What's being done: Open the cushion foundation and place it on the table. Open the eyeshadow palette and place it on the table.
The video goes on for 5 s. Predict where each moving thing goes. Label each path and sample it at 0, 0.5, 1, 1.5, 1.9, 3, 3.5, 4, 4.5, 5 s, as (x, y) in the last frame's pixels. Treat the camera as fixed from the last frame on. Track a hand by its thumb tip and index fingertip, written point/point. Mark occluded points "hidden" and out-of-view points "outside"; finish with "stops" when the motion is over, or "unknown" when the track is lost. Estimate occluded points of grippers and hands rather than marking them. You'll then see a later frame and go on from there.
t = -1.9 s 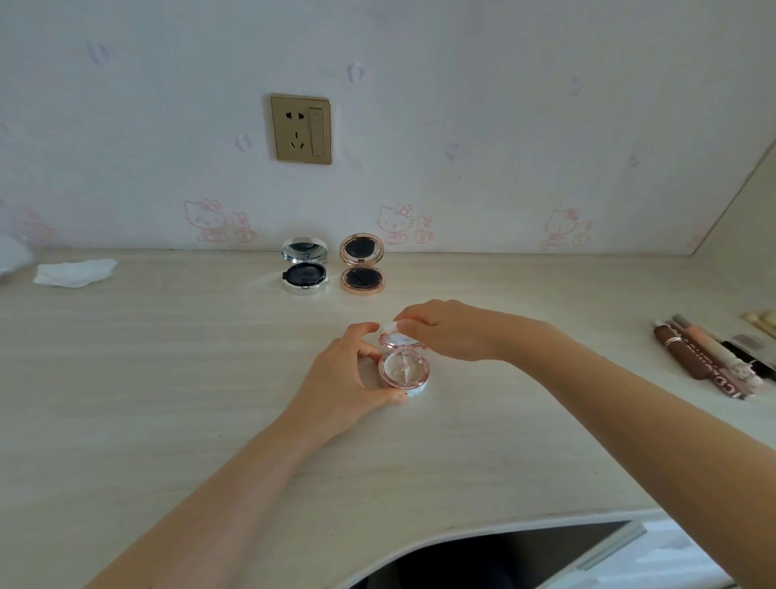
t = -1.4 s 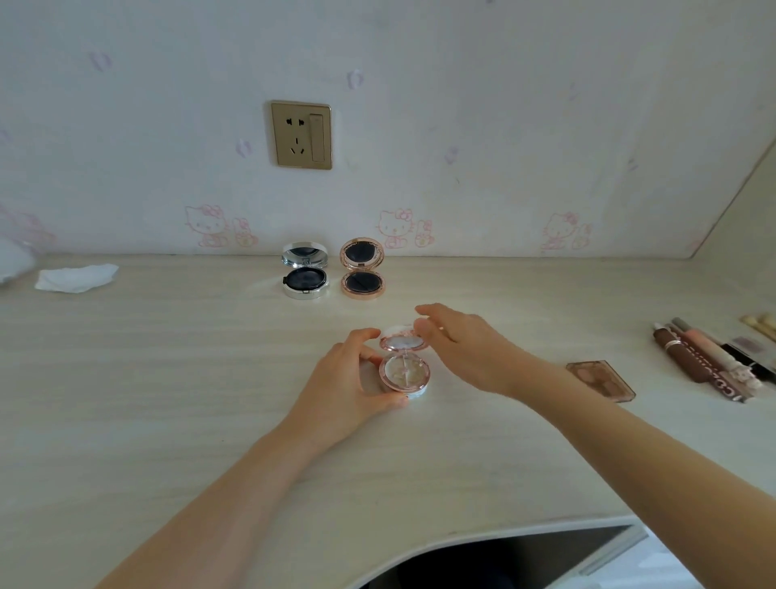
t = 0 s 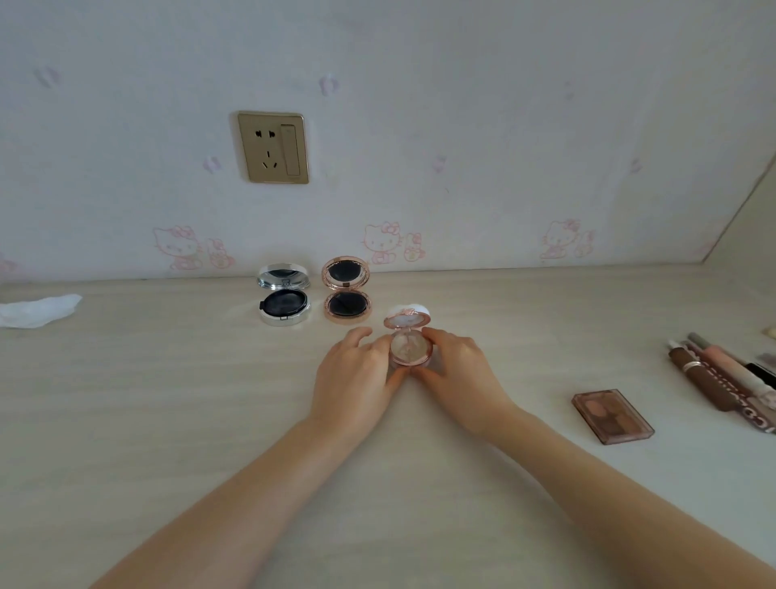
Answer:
small white and rose-gold round compact: (410, 341) (410, 305) (407, 296) stops
brown four-pan eyeshadow palette: (612, 415) (612, 415) (612, 415) (612, 415) (612, 415) (613, 410) (611, 415) (478, 401) (376, 409) (362, 396)
left hand: (409, 360)/(395, 339) (407, 324)/(392, 314) (403, 306)/(388, 298) (402, 327)/(391, 301) (486, 365)/(476, 341) (626, 432)/(595, 389) (590, 421)/(597, 386) (453, 385)/(462, 393) (353, 389)/(376, 400) (337, 378)/(371, 388)
right hand: (411, 357)/(413, 345) (414, 317)/(412, 302) (410, 308)/(410, 298) (443, 315)/(449, 286) (551, 356)/(550, 328) (635, 421)/(630, 411) (632, 420)/(634, 400) (506, 407)/(495, 374) (392, 413)/(381, 374) (357, 419)/(355, 374)

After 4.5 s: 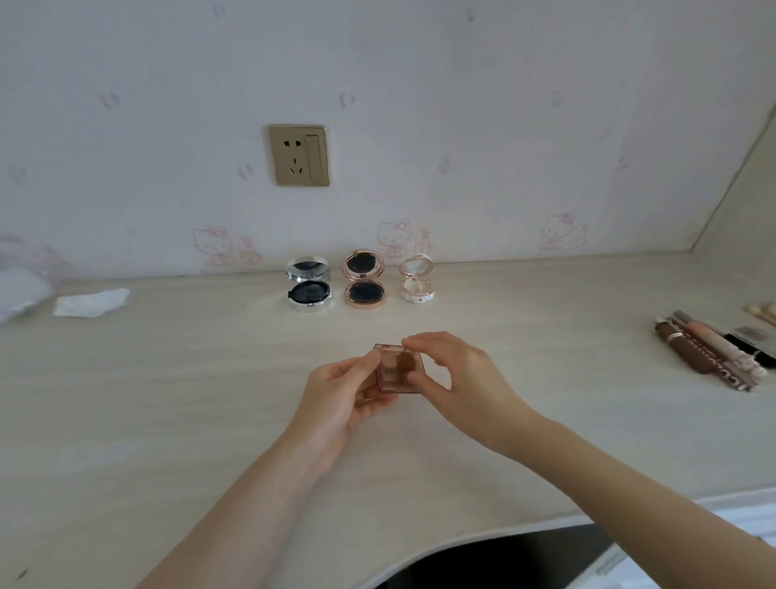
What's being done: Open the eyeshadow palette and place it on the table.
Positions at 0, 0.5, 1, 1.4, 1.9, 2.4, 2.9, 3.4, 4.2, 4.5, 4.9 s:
brown four-pan eyeshadow palette: (399, 369) (387, 357) (393, 366) (391, 367) (396, 374) (400, 386) (401, 383) stops
left hand: (379, 352)/(398, 363) (367, 342)/(394, 352) (377, 356)/(399, 361) (372, 353)/(398, 362) (390, 376)/(383, 358) (390, 401)/(391, 371) (393, 397)/(389, 375) (393, 397)/(390, 376) stops
right hand: (413, 371)/(403, 341) (385, 374)/(381, 340) (387, 392)/(391, 356) (397, 367)/(389, 363) (401, 348)/(396, 356) (399, 364)/(390, 361) (394, 344)/(400, 351) (401, 339)/(398, 354) (405, 342)/(387, 341) (404, 347)/(385, 330) (422, 385)/(429, 334)

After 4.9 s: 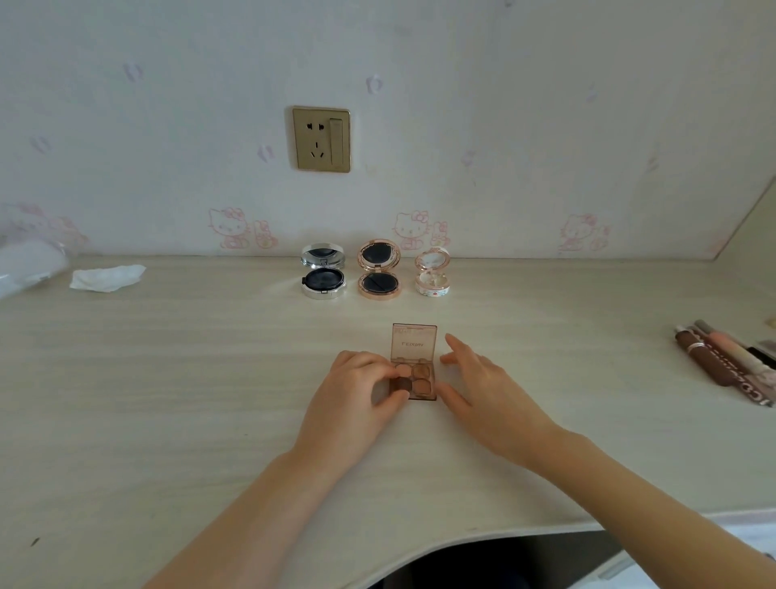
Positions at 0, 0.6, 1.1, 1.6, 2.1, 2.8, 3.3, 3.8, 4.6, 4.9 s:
brown four-pan eyeshadow palette: (413, 372) (408, 368) (347, 334) (324, 314) stops
left hand: (408, 391)/(409, 370) (398, 389)/(397, 355) (335, 351)/(339, 325) (314, 329)/(315, 307) (312, 328)/(311, 306) (379, 340)/(384, 316) (536, 377)/(546, 355) (672, 372)/(680, 357) (765, 333)/(752, 316) (762, 334)/(749, 329)
right hand: (435, 380)/(445, 328) (423, 389)/(419, 360) (360, 346)/(362, 324) (338, 325)/(342, 310) (339, 323)/(341, 310) (432, 355)/(427, 319) (608, 393)/(604, 353) outside/(773, 351) outside (774, 338)/outside

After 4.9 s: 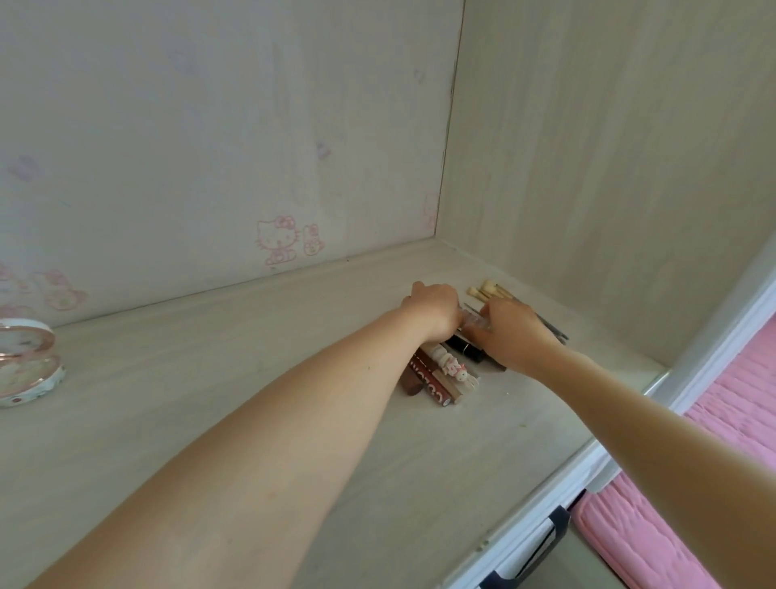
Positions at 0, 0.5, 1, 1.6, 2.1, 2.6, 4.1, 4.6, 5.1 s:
mauve single eyeshadow in clear case: (473, 318) (471, 304) (402, 312) (112, 480) outside outside outside outside outside
left hand: (454, 311)/(450, 306) (461, 302)/(459, 295) (392, 305)/(385, 297) (107, 463)/(128, 456) outside outside outside outside outside
right hand: (461, 314)/(488, 331) (487, 304)/(489, 299) (415, 307)/(418, 294) (138, 495)/(140, 451) outside outside outside outside outside

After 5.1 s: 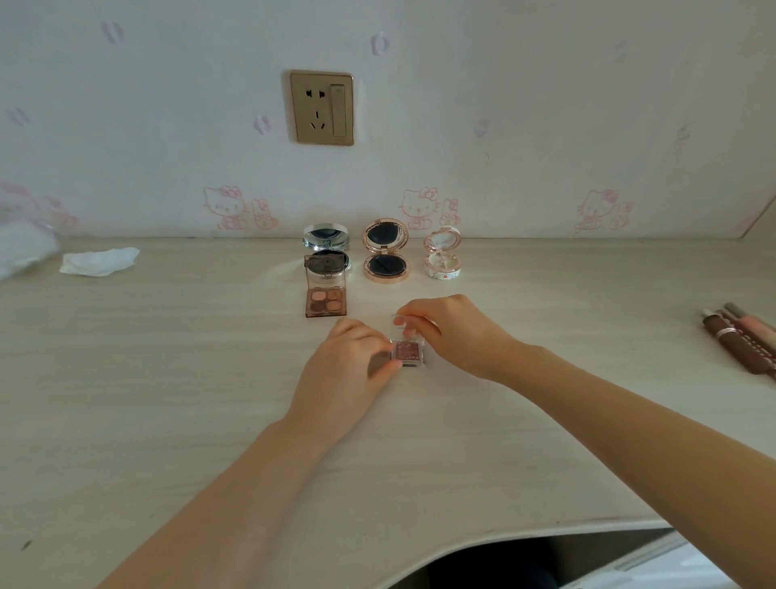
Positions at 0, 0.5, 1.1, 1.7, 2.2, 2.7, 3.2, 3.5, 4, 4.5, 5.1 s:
mauve single eyeshadow in clear case: (409, 351) (408, 351) (409, 351) (395, 310) (394, 303) stops
left hand: (400, 360)/(395, 347) (399, 360)/(394, 347) (397, 356)/(397, 341) (376, 313)/(378, 305) (378, 302)/(374, 298) (466, 321)/(468, 296) (681, 345)/(678, 329) outside outside outside outside
right hand: (409, 313)/(397, 320) (413, 312)/(399, 306) (423, 358)/(422, 339) (407, 316)/(412, 317) (406, 307)/(411, 301) (510, 323)/(512, 289) (756, 366)/(755, 326) outside outside outside outside

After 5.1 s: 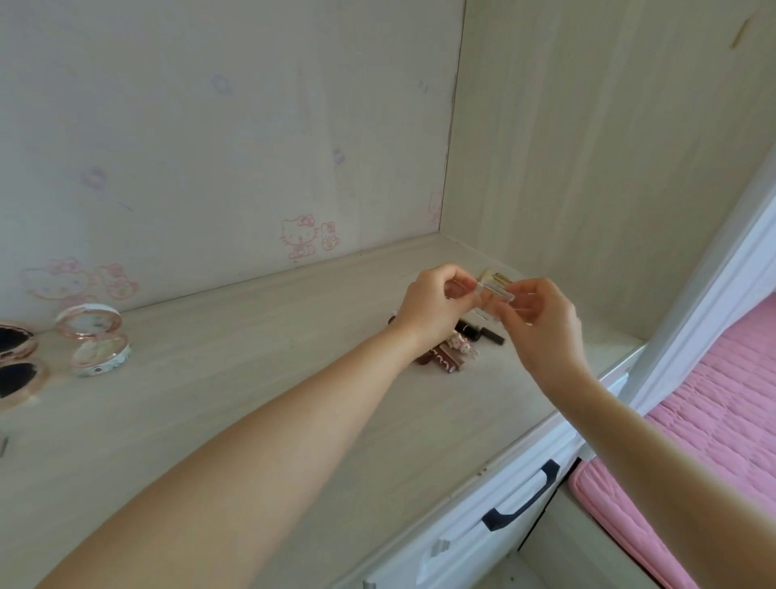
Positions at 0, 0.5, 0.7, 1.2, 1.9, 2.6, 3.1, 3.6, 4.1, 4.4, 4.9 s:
orange single eyeshadow in clear case: (491, 295) (351, 350) (268, 382) (28, 505) outside outside outside (11, 549) stops
left hand: (480, 296)/(478, 289) (337, 339)/(343, 332) (257, 366)/(267, 358) outside/(24, 467) outside outside outside (2, 572)/(6, 550) (2, 575)/(2, 556) outside outside/(6, 541)
right hand: (496, 298)/(508, 290) (355, 345)/(360, 317) (283, 399)/(272, 343) (25, 534)/(58, 460) outside outside (13, 484)/(57, 488) outside/(52, 491) (6, 478)/(42, 477) (9, 486)/(17, 421) (32, 558)/(67, 497)

